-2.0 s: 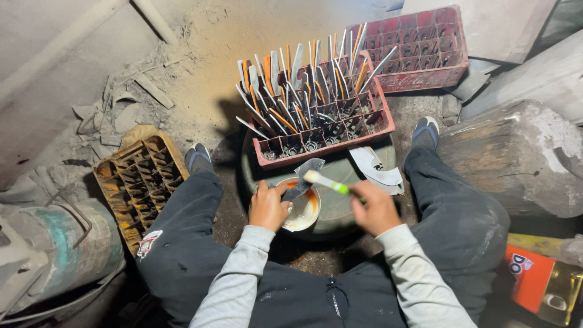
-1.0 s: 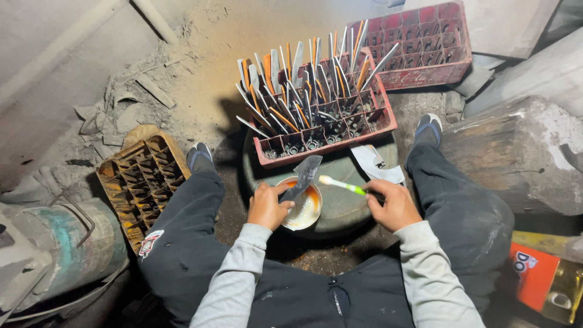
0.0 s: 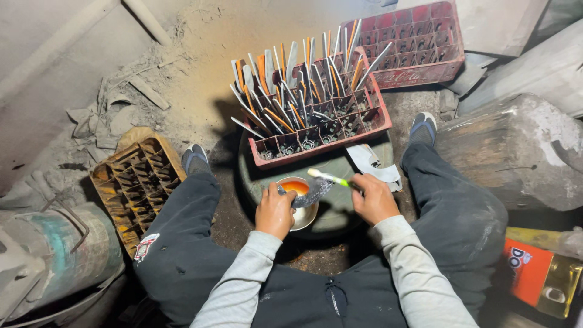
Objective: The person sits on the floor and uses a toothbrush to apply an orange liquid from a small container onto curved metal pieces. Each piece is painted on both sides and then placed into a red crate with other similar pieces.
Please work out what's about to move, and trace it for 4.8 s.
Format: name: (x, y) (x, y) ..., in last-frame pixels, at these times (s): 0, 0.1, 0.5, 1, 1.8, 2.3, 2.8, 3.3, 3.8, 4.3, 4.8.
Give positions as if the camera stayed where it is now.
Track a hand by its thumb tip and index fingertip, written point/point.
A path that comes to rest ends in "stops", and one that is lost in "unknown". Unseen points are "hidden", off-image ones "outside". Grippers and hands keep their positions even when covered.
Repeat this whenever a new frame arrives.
green and white toothbrush: (335, 179) (350, 164) (361, 164) (314, 204) (356, 169) (365, 162) (383, 96) (341, 86) (332, 109) (333, 110) (368, 168)
dark curved metal piece: (312, 194) (315, 191) (323, 182) (273, 179) (331, 192) (343, 183) (356, 123) (331, 106) (328, 120) (328, 120) hidden
light gray curved metal piece: (369, 169) (369, 169) (369, 169) (369, 169) (369, 169) (369, 169) (369, 169) (369, 169) (369, 169) (369, 169) (363, 158)
left hand: (293, 212)/(296, 195) (295, 212)/(298, 194) (316, 221)/(318, 201) (254, 203)/(255, 182) (325, 225)/(324, 202) (336, 219)/(336, 196) (314, 169)/(293, 147) (330, 184)/(315, 160) (335, 191)/(319, 162) (332, 190)/(317, 161) (313, 182)/(305, 160)
right hand: (355, 189)/(354, 181) (366, 179)/(366, 170) (349, 181)/(341, 168) (331, 209)/(327, 202) (337, 195)/(334, 169) (343, 191)/(341, 167) (357, 133)/(353, 109) (336, 116)/(328, 96) (342, 132)/(328, 112) (343, 132)/(334, 101) (370, 185)/(375, 165)

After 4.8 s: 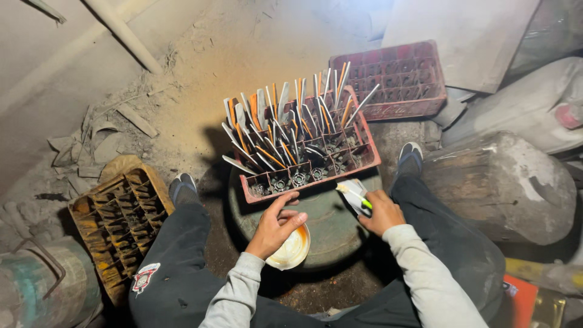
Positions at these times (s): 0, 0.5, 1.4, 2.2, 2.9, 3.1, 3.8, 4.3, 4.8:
green and white toothbrush: (358, 198) (351, 200) (324, 214) (286, 228) (297, 233) (316, 234) (315, 210) (322, 204) (344, 193)
light gray curved metal piece: (353, 191) (355, 191) (263, 207) (235, 203) (240, 204) (244, 205) (272, 212) (280, 214) (281, 214)
left hand: (304, 217)/(296, 192) (300, 221)/(296, 206) (259, 216)/(257, 203) (222, 201)/(227, 197) (228, 200)/(233, 195) (232, 200)/(235, 195) (256, 208)/(259, 201) (263, 212)/(266, 205) (262, 212)/(264, 206)
right hand: (360, 215)/(365, 195) (359, 212)/(363, 196) (325, 226)/(335, 224) (304, 242)/(296, 227) (311, 235)/(309, 232) (333, 241)/(333, 237) (331, 222)/(330, 215) (333, 219)/(334, 211) (355, 209)/(357, 202)

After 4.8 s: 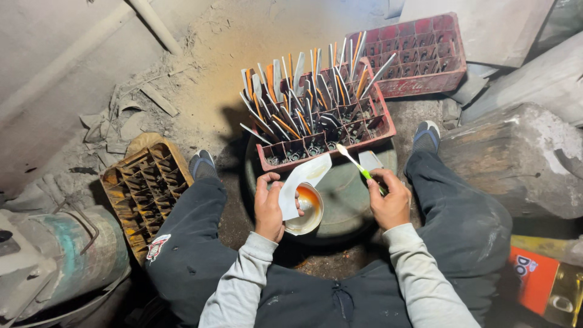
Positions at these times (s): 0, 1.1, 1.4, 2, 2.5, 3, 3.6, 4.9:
green and white toothbrush: (358, 166) (333, 194) (341, 183) (364, 174) (418, 151) outside (316, 194) (306, 195)
right hand: (369, 181)/(371, 174) (354, 200)/(353, 192) (356, 196)/(357, 189) (375, 192)/(370, 189) (438, 175)/(440, 178) (575, 171)/outside (334, 210)/(330, 197) (324, 217)/(318, 204)

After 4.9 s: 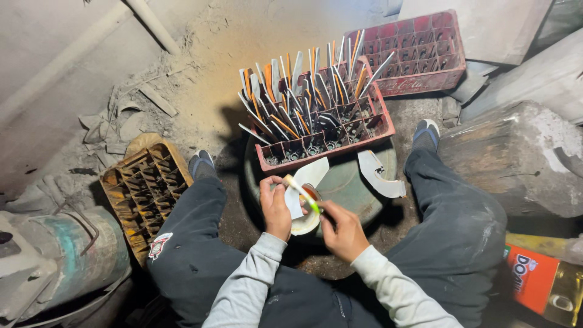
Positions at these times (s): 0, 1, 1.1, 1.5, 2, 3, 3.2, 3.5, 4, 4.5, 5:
green and white toothbrush: (305, 195) (337, 186) (328, 195) (354, 198) (360, 195) (331, 199) (363, 172) (316, 202) (343, 196) (332, 204) (361, 180)
light gray curved metal piece: (300, 180) (303, 176) (301, 180) (326, 211) (345, 232) (316, 178) (314, 179) (290, 168) (299, 178) (313, 187) (317, 190)
left hand: (281, 185)/(280, 179) (285, 183)/(283, 169) (286, 185)/(282, 170) (299, 210)/(294, 168) (311, 232)/(337, 209) (298, 209)/(301, 188) (293, 204)/(296, 183) (280, 197)/(277, 175) (283, 206)/(283, 185) (289, 213)/(295, 195) (291, 214)/(298, 193)
right hand: (323, 216)/(317, 204) (326, 206)/(320, 207) (317, 212)/(317, 216) (357, 216)/(359, 223) (368, 216)/(367, 218) (348, 212)/(349, 204) (366, 193)/(368, 186) (339, 217)/(334, 206) (360, 204)/(359, 201) (354, 209)/(351, 201) (376, 192)/(376, 185)

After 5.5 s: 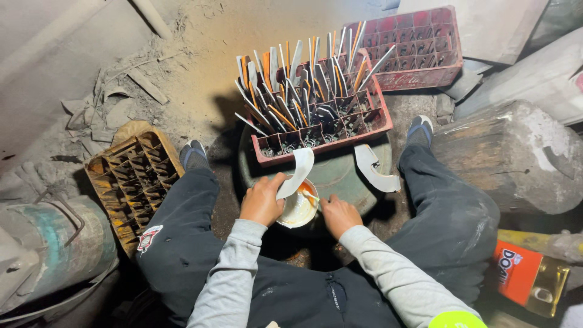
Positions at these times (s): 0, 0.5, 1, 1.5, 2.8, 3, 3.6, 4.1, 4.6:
green and white toothbrush: (311, 196) (337, 205) (337, 189) (347, 181) (358, 172) (352, 178) (328, 206) (346, 184) (347, 194)
light gray curved metal piece: (301, 171) (297, 177) (302, 184) (317, 189) (317, 182) (315, 184) (308, 179) (314, 183) (319, 203)
left hand: (281, 200)/(286, 178) (277, 203)/(280, 183) (278, 206)/(286, 189) (285, 208)/(296, 194) (285, 202)/(297, 187) (286, 206)/(298, 187) (286, 205)/(292, 186) (287, 207)/(296, 188) (291, 222)/(302, 203)
right hand: (330, 210)/(327, 205) (352, 213)/(354, 211) (355, 202)/(354, 196) (363, 194)/(360, 187) (374, 186)/(375, 179) (366, 189)/(365, 182) (347, 212)/(347, 205) (366, 191)/(366, 185) (349, 214)/(353, 185)

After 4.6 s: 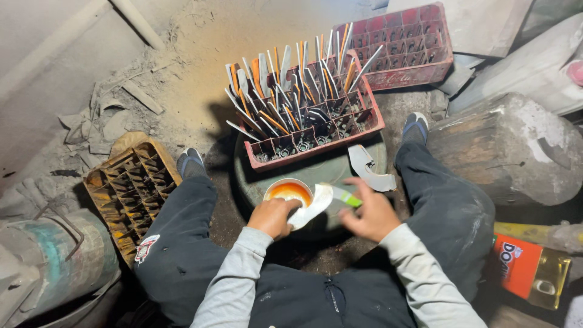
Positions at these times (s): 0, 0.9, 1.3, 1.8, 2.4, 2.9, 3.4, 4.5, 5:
green and white toothbrush: (343, 195) (354, 190) (364, 80) (341, 86) (356, 101) (355, 169) (373, 157) (308, 196) (315, 200)
light gray curved metal piece: (315, 205) (323, 196) (335, 80) (317, 88) (322, 106) stops
light gray curved metal piece: (365, 172) (365, 172) (365, 172) (365, 172) (365, 172) (362, 160) (364, 164) (264, 171) (264, 169)
left hand: (289, 226)/(300, 206) (287, 203)/(273, 167) (293, 215)/(281, 188) (294, 229)/(286, 198) (291, 232)/(285, 201) (293, 218)/(285, 195) (298, 204)/(291, 187) (246, 168)/(266, 169) (250, 166)/(268, 167)
right hand: (347, 215)/(349, 185) (341, 221)/(334, 206) (340, 108)/(333, 100) (326, 115)/(320, 107) (345, 129)/(338, 110) (364, 189)/(368, 168) (369, 179)/(377, 163) (326, 209)/(326, 197) (334, 206)/(332, 198)

